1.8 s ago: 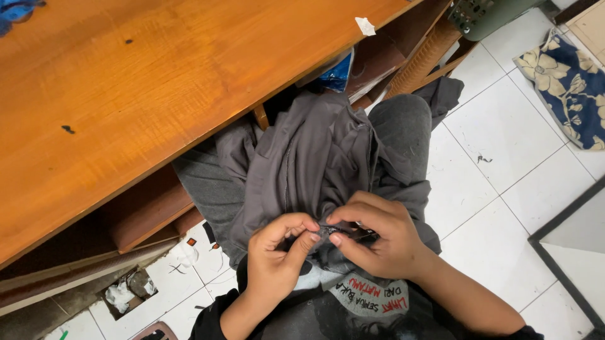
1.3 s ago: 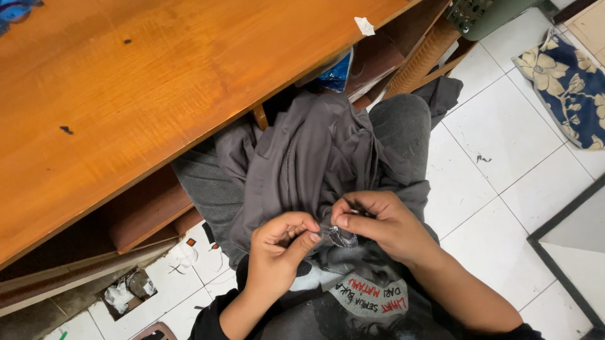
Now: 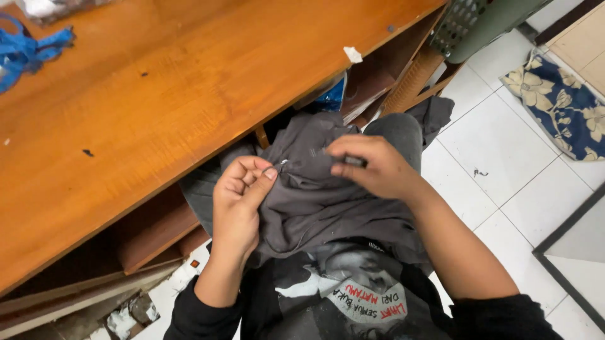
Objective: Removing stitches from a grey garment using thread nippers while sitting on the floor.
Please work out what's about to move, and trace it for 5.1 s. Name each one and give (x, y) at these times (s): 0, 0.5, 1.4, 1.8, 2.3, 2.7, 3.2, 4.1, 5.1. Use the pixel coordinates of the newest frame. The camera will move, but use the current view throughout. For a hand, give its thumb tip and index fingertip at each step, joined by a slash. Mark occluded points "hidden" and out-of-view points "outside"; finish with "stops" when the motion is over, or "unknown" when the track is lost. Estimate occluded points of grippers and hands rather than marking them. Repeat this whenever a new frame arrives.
grey garment: (317, 189) (320, 179) (299, 170) (297, 167) (299, 166) (300, 167) stops
black thread nippers: (353, 161) (368, 98) hidden hidden (356, 241) hidden hidden hidden (368, 215)
left hand: (269, 170)/(267, 166) (263, 185)/(262, 182) (314, 226)/(320, 210) (301, 222)/(305, 203) (315, 233)/(311, 218) (316, 231)/(322, 226) (321, 236)/(323, 229) (326, 236)/(329, 231) (318, 244)/(305, 208)
right hand: (327, 167)/(327, 158) (344, 99)/(342, 99) (335, 237)/(330, 238) (326, 244)/(317, 241) (330, 230)/(331, 223) (347, 207)/(358, 221) (343, 211)/(357, 230) (344, 210)/(364, 232) (341, 216)/(336, 213)

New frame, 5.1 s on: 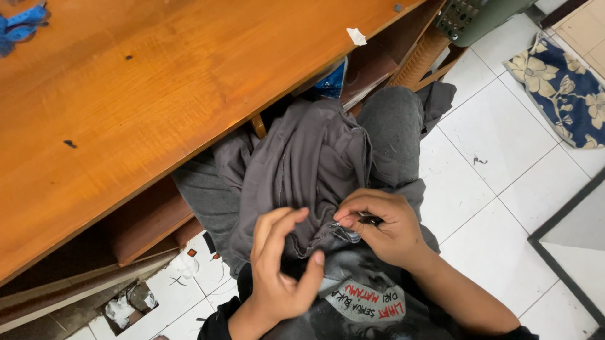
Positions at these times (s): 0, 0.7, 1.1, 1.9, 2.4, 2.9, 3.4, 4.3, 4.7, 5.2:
black thread nippers: (370, 219) (377, 223) (372, 232) (362, 248) (354, 248) (471, 197) (349, 262) (406, 245) (384, 243) (360, 240)
left hand: (317, 251)/(304, 213) (301, 239)/(314, 220) (298, 224)/(307, 244) (309, 209)/(291, 233) (313, 207)/(301, 232) (312, 209)/(301, 233) stops
right hand: (341, 220)/(336, 217) (354, 224)/(346, 202) (354, 224)/(351, 223) (343, 267)/(350, 229) (341, 225)/(333, 234) (425, 188)/(428, 206) (321, 254)/(320, 248) (383, 265)/(376, 238) (376, 229)/(364, 229) (347, 230)/(356, 232)

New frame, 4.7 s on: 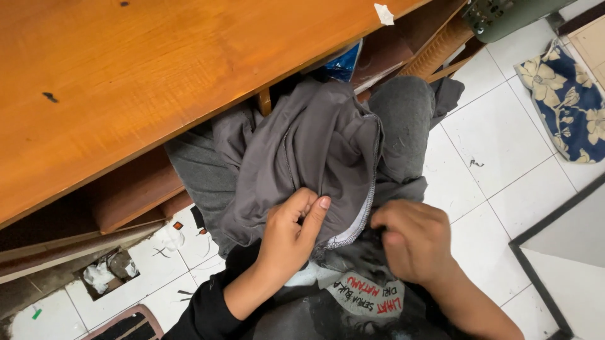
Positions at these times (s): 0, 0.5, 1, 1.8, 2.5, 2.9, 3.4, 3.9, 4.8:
black thread nippers: (397, 243) (370, 238) (369, 244) (367, 257) (447, 248) (380, 241) (374, 246) (368, 251) (377, 228)
left hand: (324, 202)/(312, 224) (327, 203)/(311, 226) (328, 202)/(313, 225) (325, 200)/(312, 225) (308, 205)/(311, 218) (337, 255)/(327, 249) (324, 248)/(313, 257) (321, 254)/(324, 245) (316, 225)/(316, 208)
right hand: (394, 229)/(376, 226) (357, 226)/(366, 228) (359, 223)/(380, 245) (334, 271)/(343, 230) (417, 242)/(402, 243) (357, 235)/(341, 238) (342, 244)/(340, 246) (339, 244)/(330, 225) (334, 219)/(334, 215)

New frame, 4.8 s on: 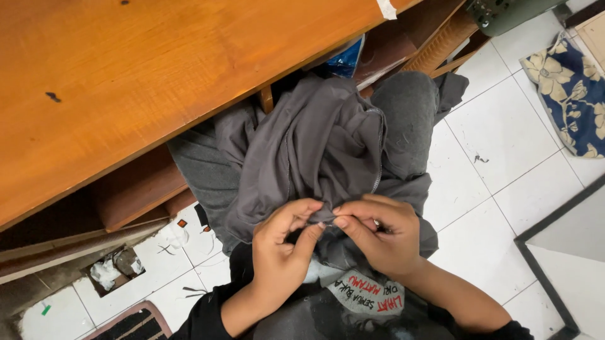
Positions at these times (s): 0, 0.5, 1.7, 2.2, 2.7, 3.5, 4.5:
left hand: (319, 223)/(318, 206) (345, 237)/(317, 201) (327, 232)/(323, 211) (327, 230)/(323, 209) (329, 231)/(324, 208) (331, 230)/(328, 208) (332, 229)/(330, 212)
right hand: (337, 217)/(337, 212) (338, 212)/(339, 213) (355, 235)/(355, 213) (341, 225)/(344, 206) (340, 225)/(337, 207) (340, 217)/(345, 217) (338, 216)/(348, 223)

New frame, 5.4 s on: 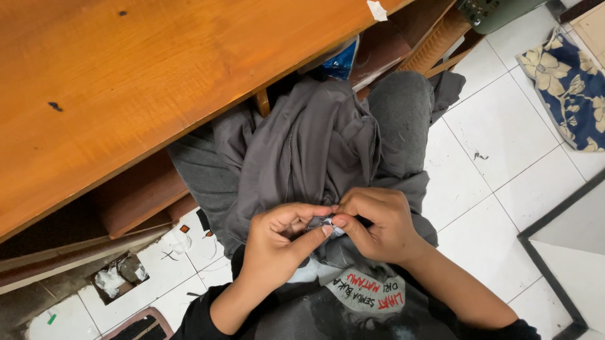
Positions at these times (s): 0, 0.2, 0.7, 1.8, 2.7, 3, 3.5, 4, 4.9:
black thread nippers: (364, 222) (365, 221) (364, 222) (366, 223) (355, 228) (376, 202) (396, 186) (579, 170) (395, 219)
left hand: (331, 231)/(329, 213) (332, 233)/(332, 214) (332, 232)/(332, 217) (330, 233)/(328, 216) (328, 233)/(325, 213) (328, 239)/(322, 227) (321, 235)/(318, 209) (314, 225)/(316, 209) (315, 223)/(315, 208)
right hand: (334, 216)/(343, 222) (334, 216)/(346, 224) (333, 218)/(345, 225) (338, 222)/(347, 225) (332, 221)/(328, 223) (349, 196)/(346, 192) (369, 182)/(368, 182) (560, 150)/outside (369, 213)/(367, 219)

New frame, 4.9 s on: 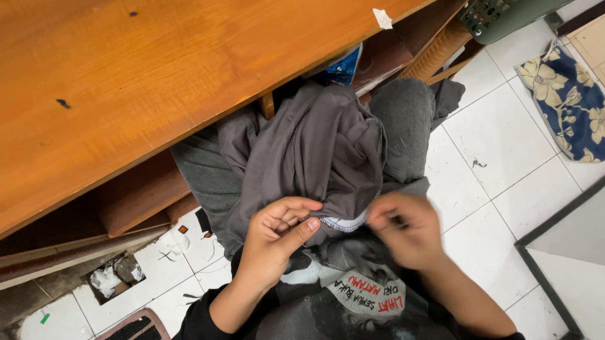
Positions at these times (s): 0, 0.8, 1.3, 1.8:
black thread nippers: (398, 221) (375, 206) (366, 192) (412, 211)
left hand: (319, 223)/(319, 208) (312, 214)/(325, 213) (317, 212)/(328, 215) (307, 204)/(312, 202)
right hand: (372, 214)/(370, 220) (365, 195)/(352, 197) (342, 184)/(339, 183) (392, 188)/(389, 188)

